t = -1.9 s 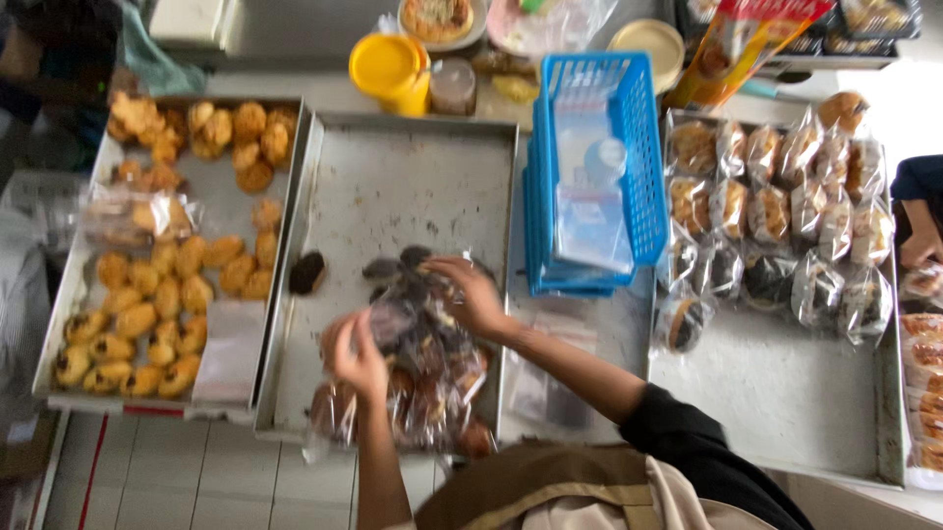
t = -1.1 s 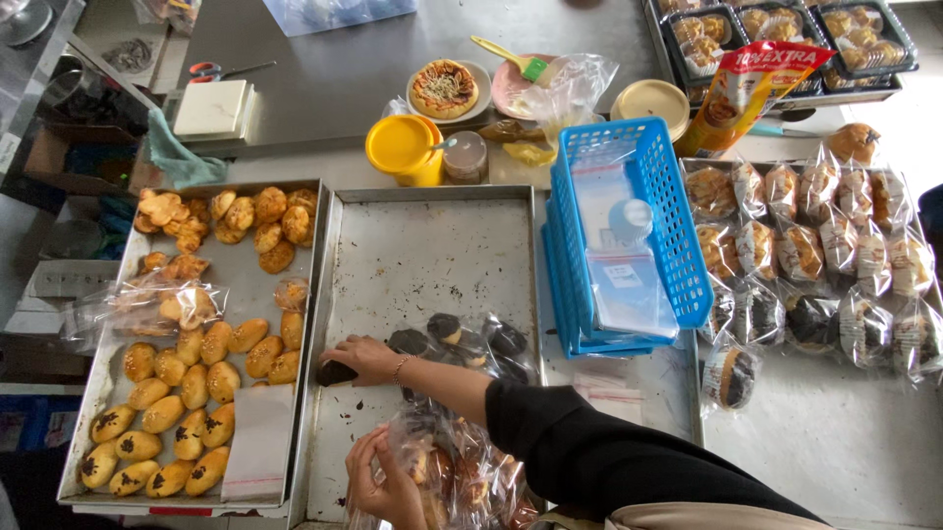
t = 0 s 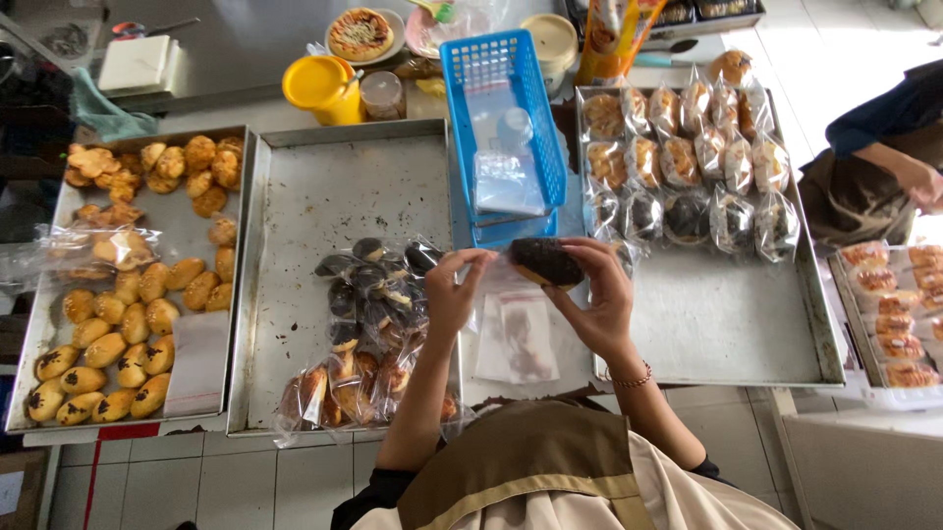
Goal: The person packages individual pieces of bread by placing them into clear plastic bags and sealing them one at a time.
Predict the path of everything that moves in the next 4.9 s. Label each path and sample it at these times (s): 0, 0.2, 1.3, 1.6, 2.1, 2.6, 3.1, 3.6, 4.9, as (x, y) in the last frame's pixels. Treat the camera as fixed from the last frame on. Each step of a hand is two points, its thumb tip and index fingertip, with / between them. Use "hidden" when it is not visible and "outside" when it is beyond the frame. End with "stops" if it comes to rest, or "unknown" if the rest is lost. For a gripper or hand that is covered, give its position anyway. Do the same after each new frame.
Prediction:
oval chocolate-topped bun: (545, 262) (548, 285) (509, 298) (484, 290) (392, 298) (402, 290) stops
clear plastic bag: (498, 274) (510, 283) (508, 303) (484, 295) (392, 301) (402, 294) stops
stacked blue plastic baskets: (502, 135) (502, 135) (502, 135) (502, 135) (502, 135) (502, 135) (481, 158) (497, 131) (497, 131)
dark grey cloth: hidden hidden hidden hidden hidden hidden (536, 137) (552, 93) (589, 220)
left hand: (481, 255)/(486, 255) (494, 268)/(495, 265) (490, 287)/(497, 264) (479, 288)/(486, 278) (385, 301)/(396, 290) (456, 224)/(443, 199) (455, 229)/(437, 212) (561, 242)/(559, 218) (563, 216)/(579, 206)
right hand: (550, 284)/(571, 243) (553, 301)/(564, 254) (522, 307)/(520, 281) (555, 285)/(558, 261) (560, 276)/(537, 265) (571, 201)/(565, 201) (532, 160)/(541, 120) (565, 98)/(563, 88) (573, 245)/(635, 213)

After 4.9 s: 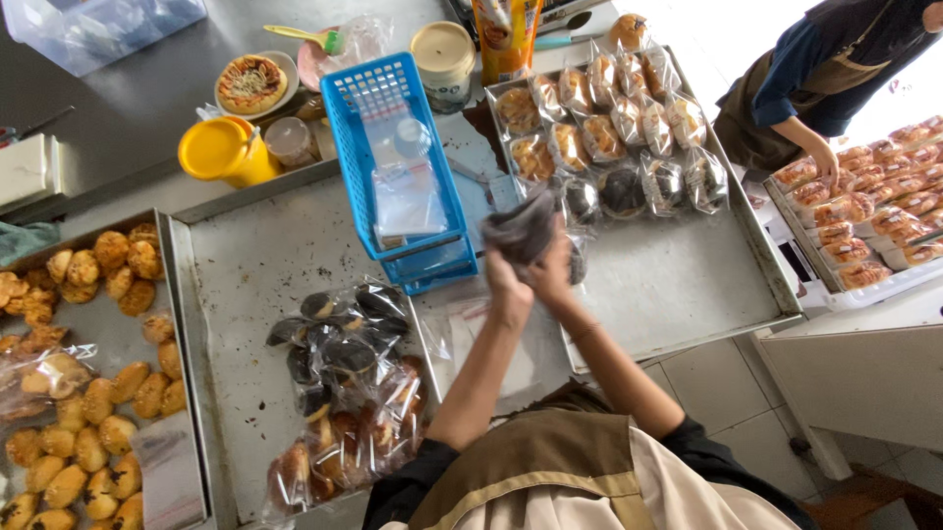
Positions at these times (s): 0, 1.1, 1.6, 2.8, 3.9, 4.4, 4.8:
oval chocolate-topped bun: (349, 356) (349, 356) (349, 356) (458, 347) (516, 317) (514, 285) (509, 290)
clear plastic bag: (349, 359) (349, 359) (349, 359) (453, 345) (507, 299) (506, 273) (503, 280)
dark grey cloth: (520, 230) (485, 184) stops
left hand: (495, 231)/(508, 217) (370, 366)/(355, 357) (386, 423)/(377, 381) (448, 334)/(444, 338) (476, 292)/(482, 273) (489, 273)/(486, 261) (496, 276)/(484, 256)
right hand: (510, 259)/(562, 213) (589, 271)/(561, 254) (516, 337)/(494, 331) (466, 360)/(448, 332) (518, 261)/(514, 268) (505, 260)/(493, 244) (521, 199)/(514, 203)

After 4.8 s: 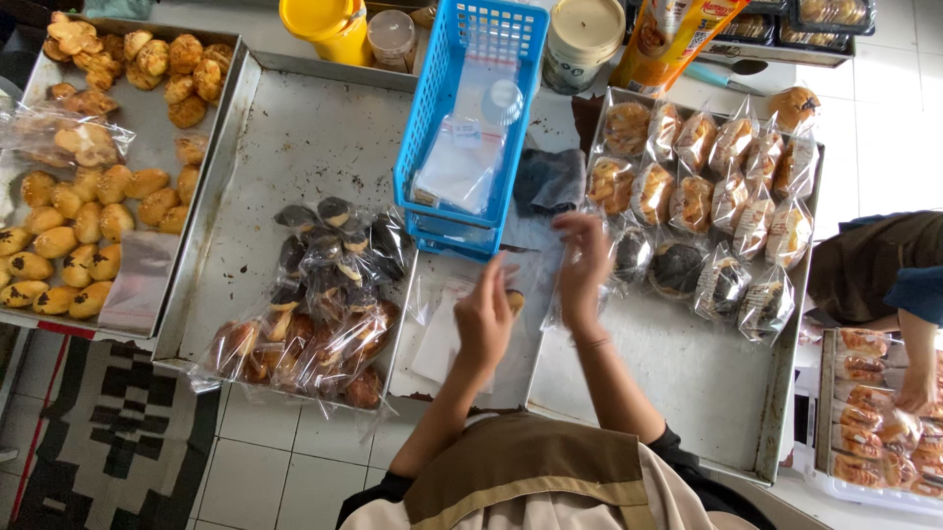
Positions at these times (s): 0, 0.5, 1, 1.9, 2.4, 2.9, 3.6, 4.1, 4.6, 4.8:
oval chocolate-topped bun: (510, 302) (504, 310) (511, 315) (476, 292) (471, 266) (485, 273) (566, 362) (558, 398) stops
clear plastic bag: (510, 289) (502, 289) (511, 304) (477, 292) (472, 275) (486, 278) (566, 362) (558, 401) stops
left hand: (504, 283)/(504, 258) (505, 278)/(487, 258) (493, 277)/(515, 274) (456, 284)/(461, 283) (453, 289)/(455, 284) (456, 293)/(468, 304) (428, 302)/(401, 288) (355, 205)/(353, 203) (360, 222)/(358, 222) (375, 223)/(352, 215)
right hand: (569, 225)/(560, 224) (494, 303)/(505, 262) (513, 309)/(509, 285) (504, 294)/(494, 271) (504, 291)/(502, 291) (513, 281)/(521, 304) (557, 380)/(551, 338) (546, 348)/(545, 330) (506, 333)/(503, 317) (509, 327)/(507, 311)

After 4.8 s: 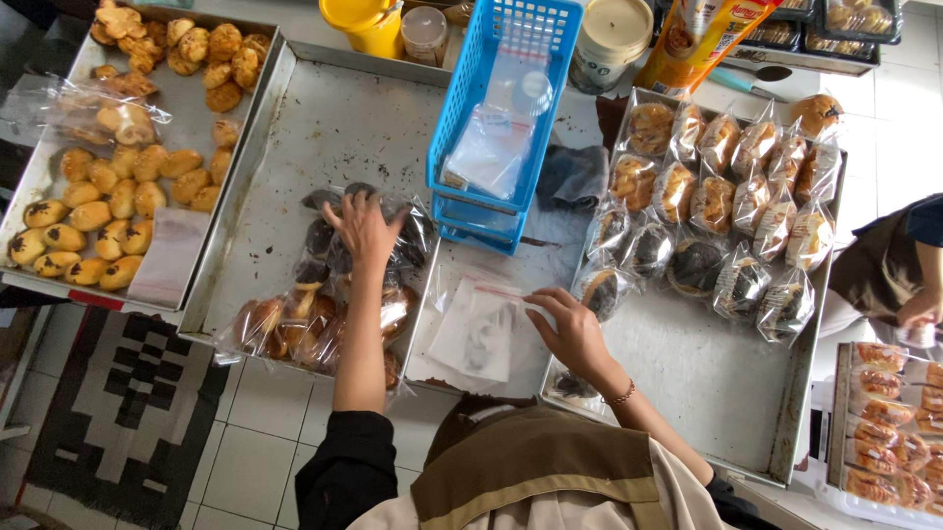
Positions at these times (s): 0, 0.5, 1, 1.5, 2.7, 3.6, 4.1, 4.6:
bagged chocolate-topped bun: (359, 196) (381, 222) (506, 314) (519, 323) (502, 319) (525, 314) (534, 310) (528, 274)
left hand: (399, 212)/(377, 204) (335, 203)/(335, 203) (496, 296)/(508, 281) (477, 287)/(513, 271) (495, 276)/(493, 271) (491, 277)/(529, 278) (501, 275)/(528, 277) (495, 292)/(508, 297)
right hand: (530, 314)/(529, 299) (529, 308)/(529, 282) (500, 326)/(497, 288) (539, 297)/(550, 287) (640, 240)/(629, 241) (529, 331)/(527, 319) (570, 281)/(562, 282) (543, 309)/(552, 290)

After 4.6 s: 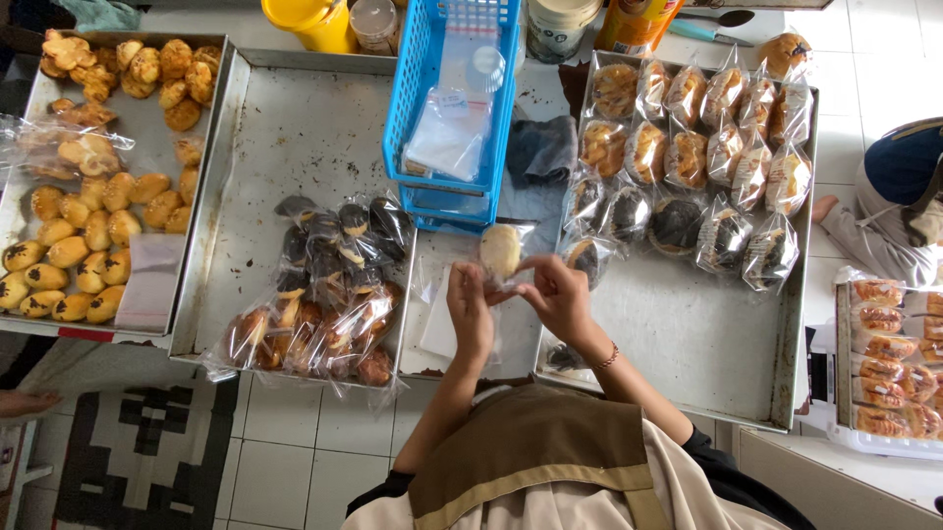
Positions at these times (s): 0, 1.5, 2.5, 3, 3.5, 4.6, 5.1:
bagged chocolate-topped bun: (500, 250) (590, 307) (591, 329) (593, 351) stops
bagged chocolate-topped bun: (387, 219) (387, 219) (514, 304) (514, 300) (518, 298) (508, 289) (510, 247)
left hand: (469, 272)/(484, 276) (514, 297)/(505, 277) (492, 275)/(504, 272) (494, 274)/(506, 259) (512, 271)/(505, 245) (494, 266)/(510, 247) (484, 243)/(495, 245)
right hand: (518, 283)/(526, 264) (587, 332)/(589, 310) (495, 330)/(498, 304) (533, 275)/(549, 266) (511, 257)/(512, 236) (506, 287)/(518, 274) (540, 249)/(538, 250)

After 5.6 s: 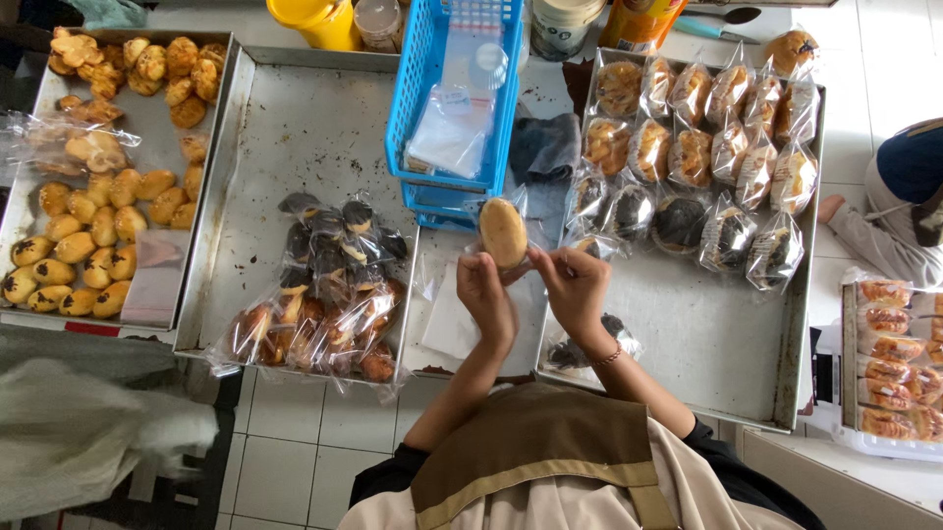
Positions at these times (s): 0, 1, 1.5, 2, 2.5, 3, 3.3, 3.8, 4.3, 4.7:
bagged chocolate-topped bun: (502, 233) (631, 354) stops
bagged chocolate-topped bun: (357, 216) (357, 216) (357, 216) (508, 306) (530, 304) (531, 304) (541, 301) (508, 276) (541, 286) (536, 294)
left hand: (486, 259)/(495, 267) (438, 254)/(395, 229) (334, 228)/(333, 226) (489, 285)/(493, 277) (509, 272)/(527, 244) (503, 265)/(523, 251) (536, 274)/(534, 245) (499, 253)/(496, 248) (521, 274)/(512, 230) (505, 258)/(523, 235)
right hand: (534, 251)/(537, 258) (669, 271)/(670, 264) (630, 269)/(630, 262) (493, 304)/(494, 264) (563, 296)/(535, 273) (583, 263)/(591, 254) (544, 261)/(540, 238) (621, 247)/(612, 247) (520, 311)/(528, 291) (559, 260)/(557, 261)

